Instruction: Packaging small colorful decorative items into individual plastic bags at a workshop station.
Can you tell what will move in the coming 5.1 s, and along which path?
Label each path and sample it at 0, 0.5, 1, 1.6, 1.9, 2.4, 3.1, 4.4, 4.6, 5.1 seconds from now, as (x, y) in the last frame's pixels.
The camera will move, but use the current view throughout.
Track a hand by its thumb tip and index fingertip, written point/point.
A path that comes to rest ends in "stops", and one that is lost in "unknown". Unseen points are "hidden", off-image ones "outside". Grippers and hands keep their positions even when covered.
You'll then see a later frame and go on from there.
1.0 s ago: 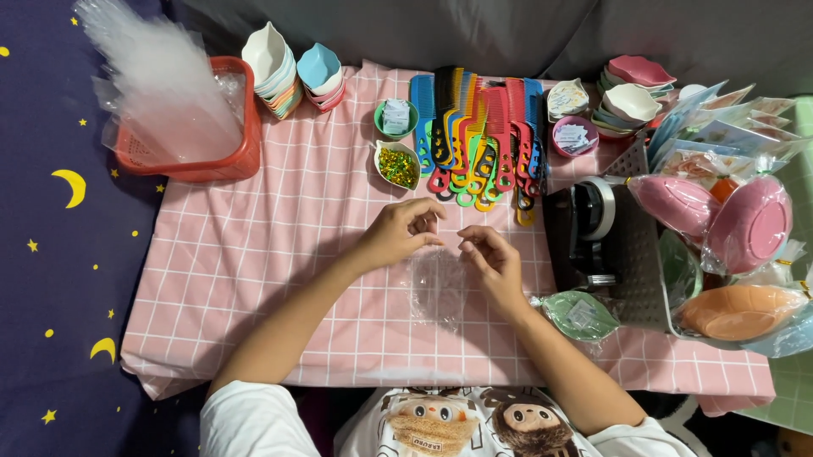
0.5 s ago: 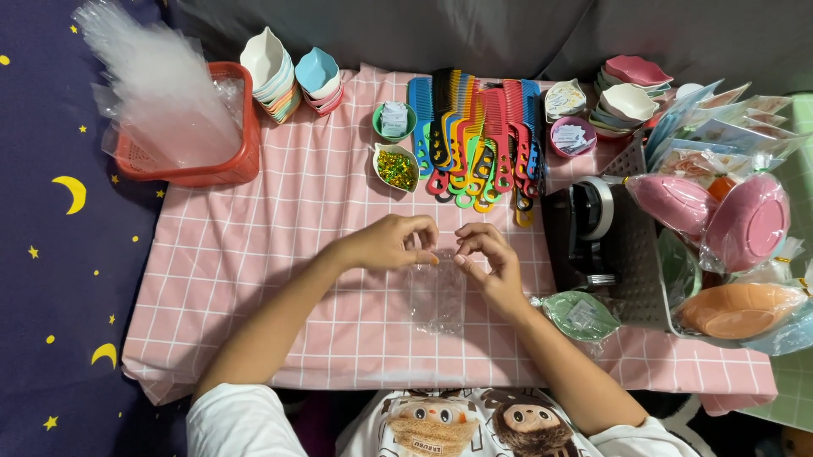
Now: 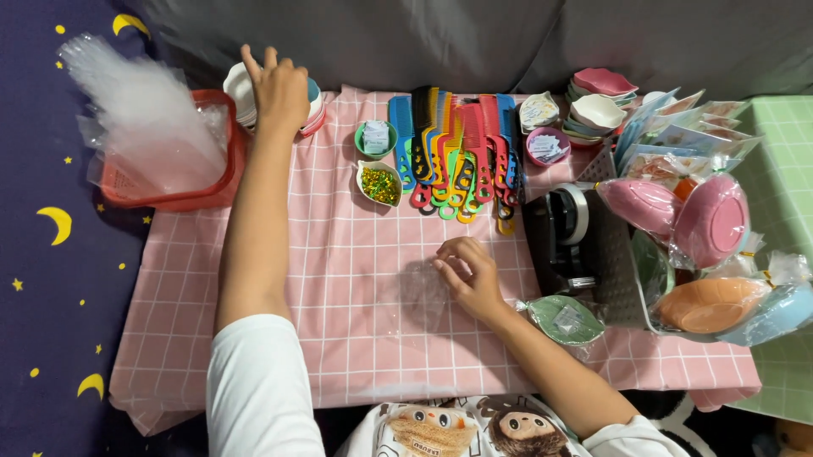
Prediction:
clear plastic bag: (417, 302) (415, 306) (437, 282) (427, 291) (445, 292) (451, 289) (429, 270) (420, 260) (422, 261) (425, 265)
blue leaf-shaped dish: (311, 90) (301, 90) (383, 117) (455, 212) (476, 228) (487, 233) (484, 212) (431, 209) (432, 214) (428, 203)
left hand: (289, 89)/(300, 87) (279, 85)/(283, 86) (369, 121)/(374, 111) (444, 233)/(446, 196) (458, 248)/(458, 201) (450, 273)/(457, 250) (425, 226)/(432, 224) (428, 222)/(418, 189) (427, 218)/(412, 179) (420, 213)/(410, 180)
right hand: (435, 260)/(439, 263) (433, 265)/(435, 265) (460, 242)/(457, 253) (448, 246)/(451, 258) (469, 240)/(467, 267) (487, 234)/(482, 262) (502, 211)/(508, 194) (449, 194)/(434, 185) (445, 197)/(433, 186) (450, 214)/(455, 175)

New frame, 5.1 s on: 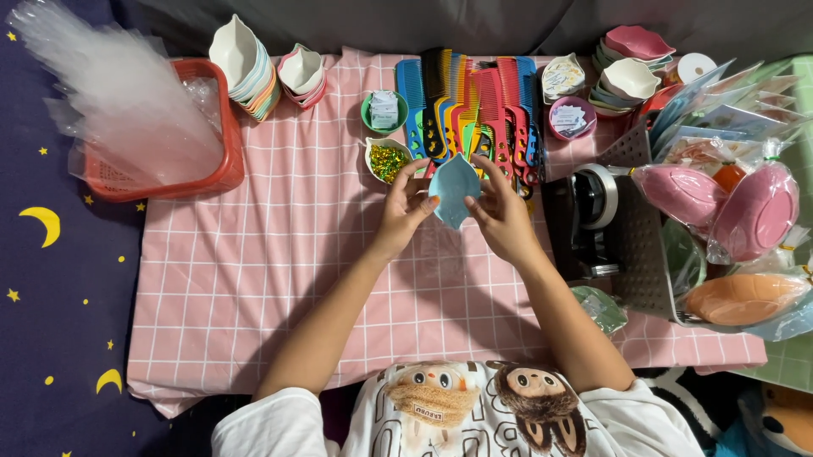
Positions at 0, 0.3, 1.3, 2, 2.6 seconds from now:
clear plastic bag: (446, 251) (446, 271) (461, 252) stops
blue leaf-shaped dish: (453, 190) (453, 218) (459, 205) stops
small white paper label: hidden hidden hidden (382, 105) (457, 170)
left hand: (440, 197)/(428, 160) (396, 171)/(395, 154) (378, 119)/(376, 107) (372, 101)/(373, 96) (447, 159)/(450, 161)
right hand: (473, 198)/(478, 154) (461, 220)/(470, 181) (471, 209)/(479, 179) stops

